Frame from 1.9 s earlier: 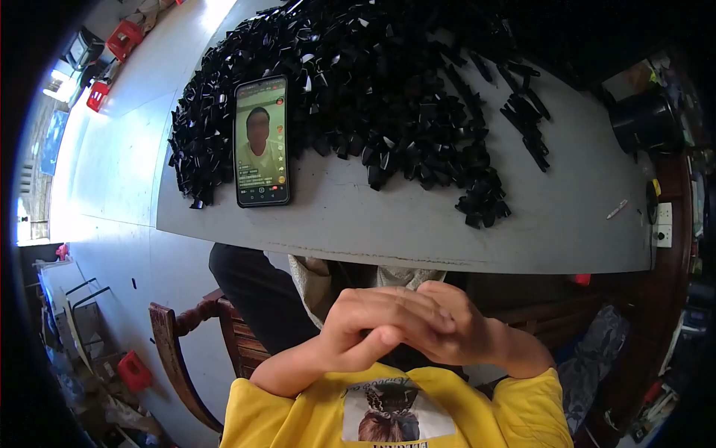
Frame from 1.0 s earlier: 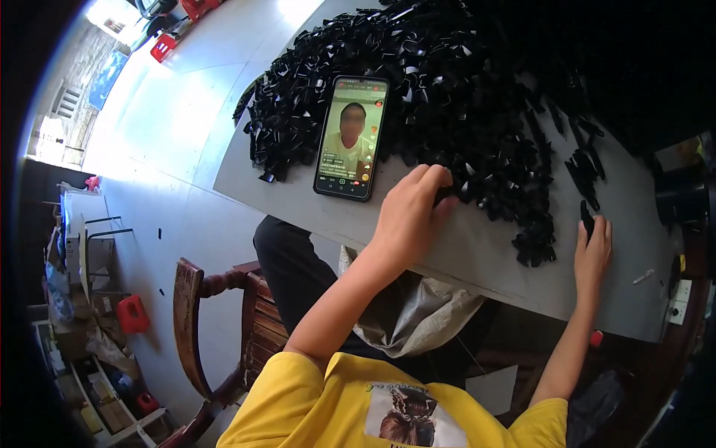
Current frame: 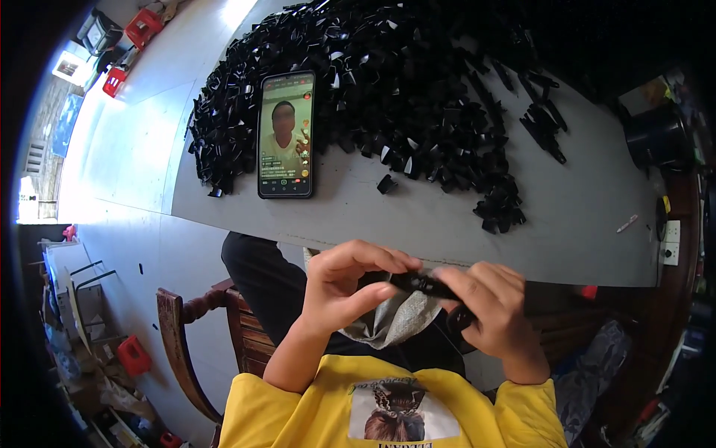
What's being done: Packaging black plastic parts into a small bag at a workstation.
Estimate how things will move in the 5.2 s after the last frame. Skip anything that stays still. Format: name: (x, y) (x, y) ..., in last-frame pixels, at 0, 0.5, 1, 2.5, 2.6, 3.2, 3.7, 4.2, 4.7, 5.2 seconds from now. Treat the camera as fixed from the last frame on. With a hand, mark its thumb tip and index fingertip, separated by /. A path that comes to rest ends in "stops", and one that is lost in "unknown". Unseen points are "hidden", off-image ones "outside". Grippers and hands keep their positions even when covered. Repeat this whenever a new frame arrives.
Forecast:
bunch of black plastic parts: (439, 293) (417, 356) (556, 147) (460, 290) (459, 290) (418, 310) (554, 158) (566, 190) (481, 267) (491, 266)
small black plastic clip: (386, 185) (386, 185) (392, 176) (417, 272) (417, 272) hidden hidden hidden hidden hidden
small black plastic clip: hidden hidden hidden hidden hidden hidden hidden hidden (384, 164) (389, 214)
left hand: (388, 285)/(400, 268) (415, 313)/(445, 343) (391, 207)/(391, 191) (409, 289)/(408, 279) (410, 292)/(408, 282) (429, 279)/(455, 265) (393, 173)/(392, 155) (390, 173)/(384, 163) (381, 177)/(379, 168) (380, 226)/(377, 217)
right hand: (441, 300)/(440, 272) (409, 343)/(402, 331) (529, 143)/(537, 146) (466, 295)/(457, 264) (464, 297)/(456, 265) (437, 323)/(423, 293) (561, 169)/(556, 139) (552, 184)/(562, 167) (470, 254)/(476, 245) (481, 260)/(483, 246)

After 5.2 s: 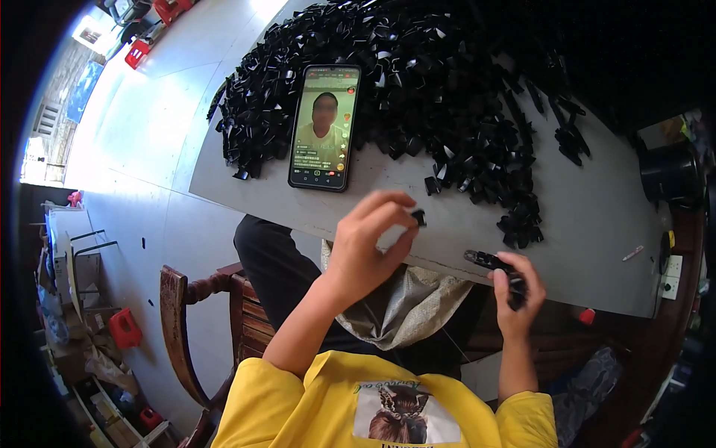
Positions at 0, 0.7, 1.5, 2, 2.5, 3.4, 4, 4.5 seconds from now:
bunch of black plastic parts: (507, 279) (493, 312) (439, 366) (574, 154) (571, 205) (474, 330) (491, 292) (528, 141)
small black plastic clip: (418, 217) (430, 282) hidden hidden hidden hidden hidden hidden
small black plastic clip: (433, 186) (433, 186) (433, 186) (436, 178) (434, 217) hidden hidden hidden
left hand: (407, 228)/(407, 219) (423, 295)/(426, 289) (450, 322)/(457, 343) (409, 205)/(430, 188) (421, 227)/(428, 217) (446, 312)/(438, 296) (416, 192)/(422, 174) (403, 154)/(409, 137)
right hand: (497, 272)/(501, 259) (481, 301)/(485, 277) (427, 341)/(424, 320) (567, 155)/(578, 147) (560, 206)/(570, 196) (461, 321)/(461, 290) (471, 289)/(480, 273) (540, 141)/(519, 126)

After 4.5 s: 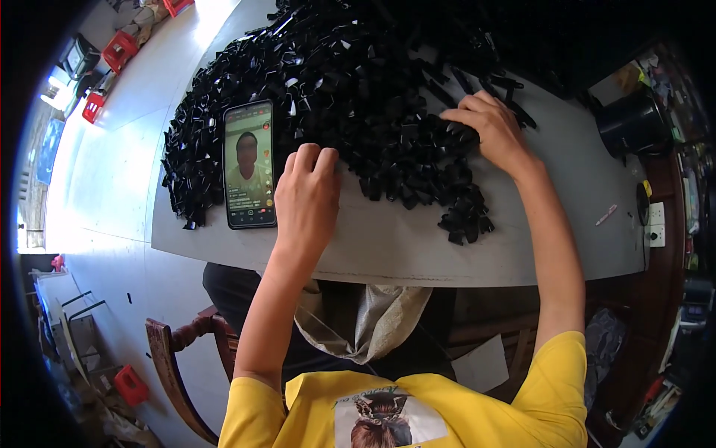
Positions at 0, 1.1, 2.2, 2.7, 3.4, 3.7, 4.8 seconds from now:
bunch of black plastic parts: (464, 129) (541, 204) (428, 322) (378, 371) (366, 326) hidden hidden
small black plastic clip: hidden hidden (320, 201) (320, 201) (320, 201) (315, 207) (350, 281)
left hand: (331, 174)/(332, 157) (340, 220)/(354, 194) (376, 314)/(374, 296) (341, 303)/(412, 319) (344, 266)/(352, 249) (321, 230)/(327, 206) (361, 294)/(359, 285)
right hand: (477, 126)/(451, 116) (513, 209)/(523, 179) (421, 316)/(421, 289) (392, 353)/(382, 344) (366, 335)/(362, 316) (412, 273)/(410, 255) (476, 255)/(491, 241)

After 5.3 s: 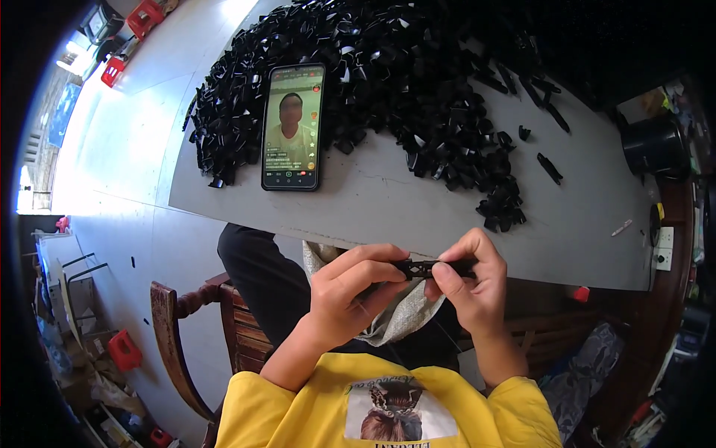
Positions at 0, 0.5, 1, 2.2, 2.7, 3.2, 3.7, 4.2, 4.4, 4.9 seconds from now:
bunch of black plastic parts: (436, 269) (402, 320) (444, 268) (468, 269) (436, 306) (416, 352) (565, 121) (562, 169) (545, 241) (485, 275)
long black plastic strip: (549, 168) (549, 168) (549, 168) (444, 266) hidden hidden hidden hidden hidden hidden
small black plastic clip: hidden hidden hidden hidden hidden hidden hidden hidden (404, 226) (408, 265)
left hand: (399, 284)/(398, 275) (388, 302)/(435, 311) (378, 206)/(378, 179) (410, 274)/(408, 266) (425, 311)/(428, 289) (439, 295)/(445, 317) (347, 153)/(349, 145) (384, 183)/(379, 181) (400, 240)/(399, 231) (405, 278)/(406, 271)
right hand: (434, 266)/(449, 262) (399, 332)/(406, 308) (451, 269)/(459, 258) (459, 272)/(450, 261) (439, 302)/(440, 289) (416, 321)/(416, 316) (556, 112)/(558, 115) (553, 166)/(554, 164) (519, 226)/(510, 214) (464, 256)/(453, 249)

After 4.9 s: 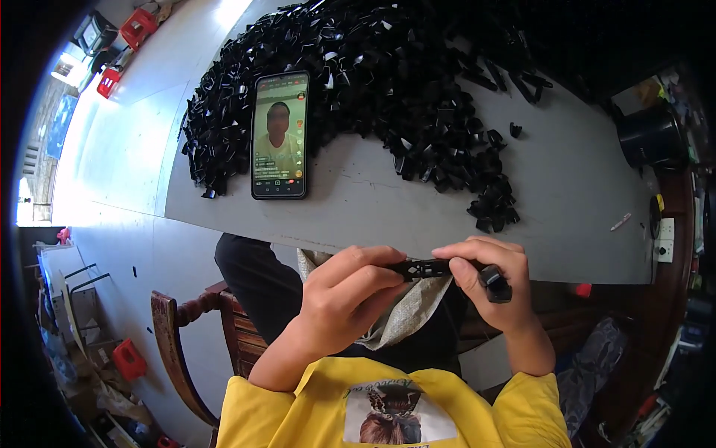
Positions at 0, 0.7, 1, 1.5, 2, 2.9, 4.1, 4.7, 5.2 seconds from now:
bunch of black plastic parts: (475, 278) (421, 321) (522, 128) (481, 83) (507, 201) (457, 306) (416, 358) (505, 81) (520, 132)
small black plastic clip: hidden hidden hidden hidden (396, 198) (405, 267) hidden hidden hidden
left hand: (395, 283)/(394, 277) (441, 287)/(454, 276) (402, 179)/(407, 156) (404, 179)/(405, 167) (398, 210)/(405, 188) (400, 282)/(391, 267) (406, 291)/(446, 318) (392, 199)/(413, 182) (393, 205)/(395, 180)
right hand: (454, 260)/(442, 253) (411, 310)/(404, 301) (509, 125)/(515, 110) (469, 85)/(484, 73) (486, 194)/(487, 169) (436, 295)/(443, 267) (415, 332)/(404, 321) (519, 93)/(494, 65) (514, 134)/(513, 111)

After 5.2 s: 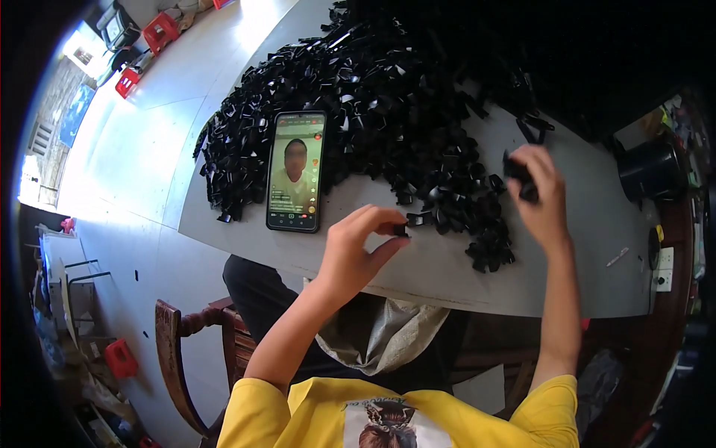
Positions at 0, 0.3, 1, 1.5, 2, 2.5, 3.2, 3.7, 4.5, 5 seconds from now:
bunch of black plastic parts: (520, 177) (463, 304) (407, 375) (413, 363) (418, 340) hidden hidden hidden hidden hidden
small black plastic clip: (399, 230) (406, 279) hidden hidden hidden hidden hidden hidden hidden hidden
cluster of long black plastic strips: (534, 127) (534, 127) (534, 127) (534, 127) (534, 127) (534, 127) (541, 126) (537, 141) (509, 215) (528, 234)
left hand: (397, 243)/(401, 221) (407, 294)/(407, 265) (394, 310)/(444, 326) (400, 306)/(448, 321) (407, 308)/(414, 300) (398, 245)/(403, 224) (394, 238)/(403, 227) (342, 242)/(355, 225) (408, 236)/(412, 226) (334, 246)/(343, 232)
right hand: (515, 178)/(515, 157) (446, 295)/(449, 264) (413, 342)/(407, 332) (411, 341)/(406, 328) (436, 320)/(432, 300) (383, 350)/(379, 307) (483, 118)/(483, 96) (524, 155)/(522, 135) (516, 225)/(514, 195) (540, 265)/(546, 248)

